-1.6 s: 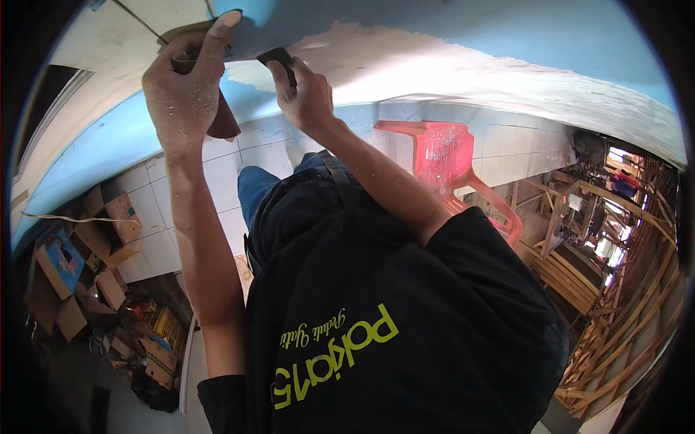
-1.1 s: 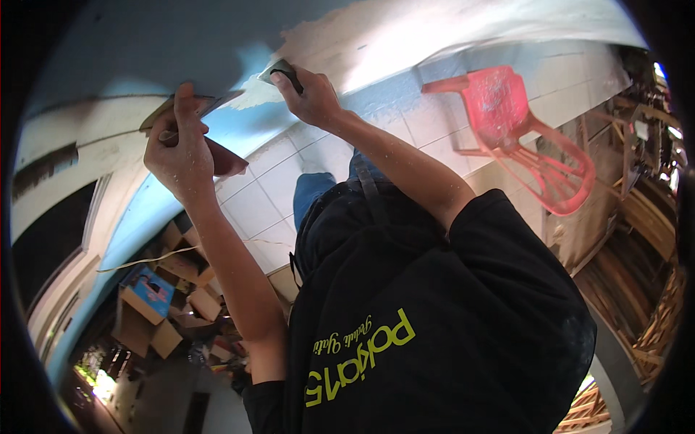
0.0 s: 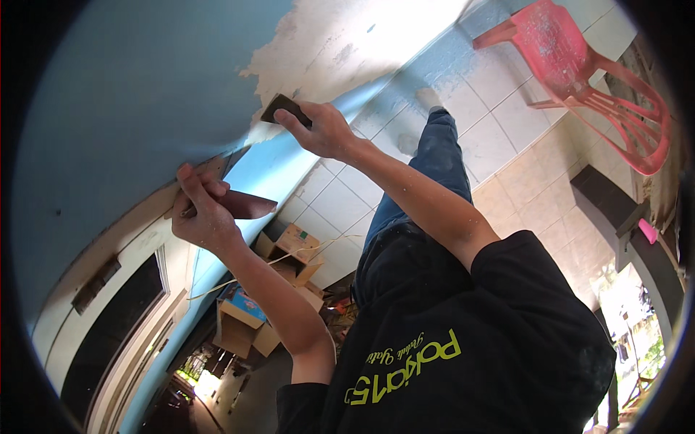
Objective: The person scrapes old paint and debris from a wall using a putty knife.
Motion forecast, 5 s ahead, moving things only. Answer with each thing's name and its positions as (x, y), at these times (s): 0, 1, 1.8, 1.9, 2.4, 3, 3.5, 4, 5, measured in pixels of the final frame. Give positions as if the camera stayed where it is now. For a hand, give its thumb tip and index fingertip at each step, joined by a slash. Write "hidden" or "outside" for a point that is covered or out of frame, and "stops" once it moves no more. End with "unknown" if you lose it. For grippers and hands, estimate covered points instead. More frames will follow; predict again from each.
metal putty knife: (287, 110) (281, 102) (281, 106) (281, 106) (276, 116) (322, 151) (283, 102) (279, 99) (282, 115)
right hand: (278, 115)/(286, 116) (274, 118)/(297, 107) (274, 120)/(295, 114) (276, 119)/(297, 110) (264, 127)/(282, 131) (333, 157)/(337, 152) (281, 116)/(298, 120) (279, 111)/(302, 103) (273, 121)/(277, 125)

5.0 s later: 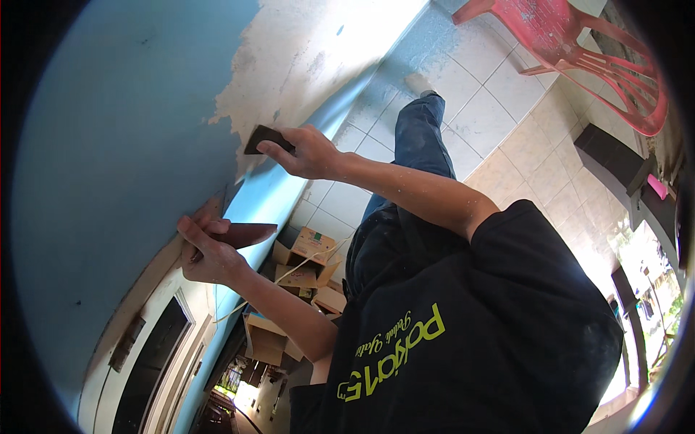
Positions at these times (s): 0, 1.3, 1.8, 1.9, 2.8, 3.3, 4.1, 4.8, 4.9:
metal putty knife: (268, 138) (323, 153) (241, 67) (260, 74) (264, 60) (276, 67) (275, 67) (248, 62) (257, 61)
reddish-brown sandpaper sheet: (241, 234) (279, 276) (286, 264) (284, 265) (256, 233) (260, 240) stops
left hand: (179, 216)/(206, 221) (217, 291)/(232, 265) (213, 247)/(239, 232) (208, 244)/(235, 227) (179, 203)/(212, 198) (178, 204)/(211, 199) (186, 200)/(214, 196) stops
right hand: (260, 148)/(266, 148) (335, 167)/(342, 161) (238, 91)/(277, 94) (248, 90)/(281, 93) (251, 83)/(290, 86) (260, 87)/(297, 91) (256, 83)/(290, 91) (224, 83)/(270, 91) (237, 78)/(280, 90)

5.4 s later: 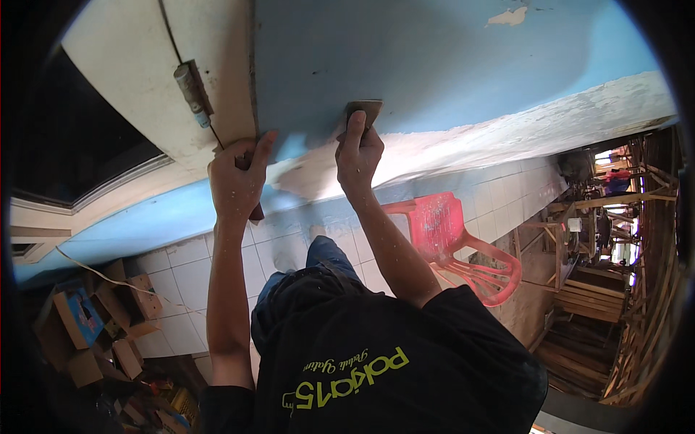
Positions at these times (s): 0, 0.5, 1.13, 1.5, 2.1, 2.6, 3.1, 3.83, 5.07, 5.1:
metal putty knife: (366, 114) (358, 136) (373, 111) (369, 108) (374, 101) (371, 109) (368, 106) (366, 110) (341, 150) (341, 151)
right hand: (356, 119)/(337, 138) (353, 132)/(344, 154) (363, 114)/(345, 136) (364, 112)/(343, 134) (365, 104)/(346, 130) (365, 109)/(347, 129) (360, 103)/(342, 124) (354, 112)/(339, 133) (334, 151)/(325, 168) (335, 152)/(325, 168)

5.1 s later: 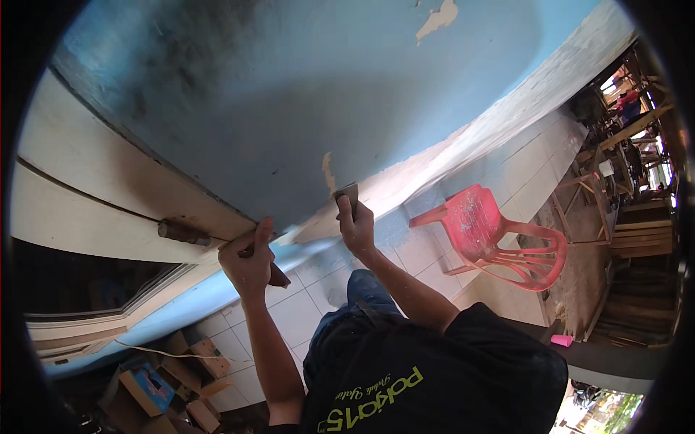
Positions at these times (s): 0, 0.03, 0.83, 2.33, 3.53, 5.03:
metal putty knife: (349, 196) (349, 198) (349, 210) (354, 193) (357, 189) (363, 163)
right hand: (342, 201)/(340, 217) (342, 201)/(340, 217) (340, 208)/(340, 222) (347, 195)/(343, 211) (348, 189)/(343, 207) (355, 164)/(347, 193)

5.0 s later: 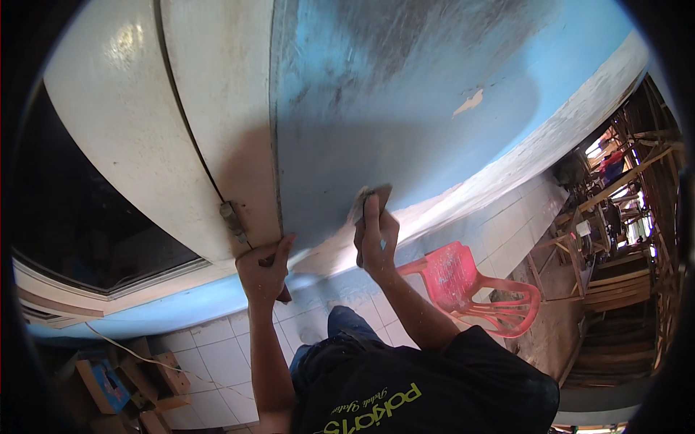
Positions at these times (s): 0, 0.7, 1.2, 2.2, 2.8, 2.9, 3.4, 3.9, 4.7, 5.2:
metal putty knife: (376, 201) (367, 212) (368, 212) (347, 232) (350, 237) (349, 232) (353, 233) (354, 219) (370, 216) (379, 195)
left hand: (291, 239)/(287, 250) (290, 239)/(287, 252) (291, 240)/(288, 254) (268, 233)/(268, 253) (267, 234)/(267, 261) (268, 235)/(268, 261) (271, 234)/(269, 253) (276, 237)/(275, 251) (286, 241)/(284, 253) (287, 239)/(284, 253)
right hand: (371, 200)/(356, 225) (362, 212)/(356, 235) (364, 210)/(354, 231) (346, 230)/(338, 247) (344, 232)/(339, 248) (343, 230)/(338, 247) (344, 228)/(338, 243) (347, 220)/(339, 240) (364, 213)/(356, 233) (372, 198)/(361, 220)

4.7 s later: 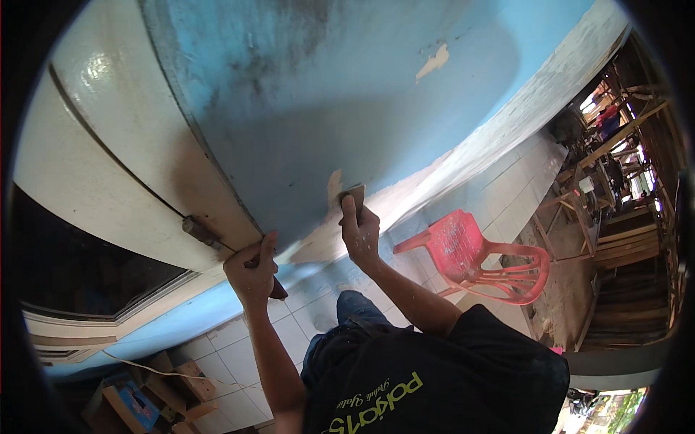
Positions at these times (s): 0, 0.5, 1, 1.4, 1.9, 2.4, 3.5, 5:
metal putty knife: (354, 197) (359, 174) (353, 191) (355, 205) (354, 216) (352, 212) (358, 215) (360, 206)
right hand: (347, 194)/(343, 216) (351, 179)/(344, 203) (346, 188)/(342, 211) (347, 207)/(343, 224) (346, 215)/(343, 233) (345, 213)/(341, 229) (350, 211)/(349, 230) (354, 205)/(350, 225)

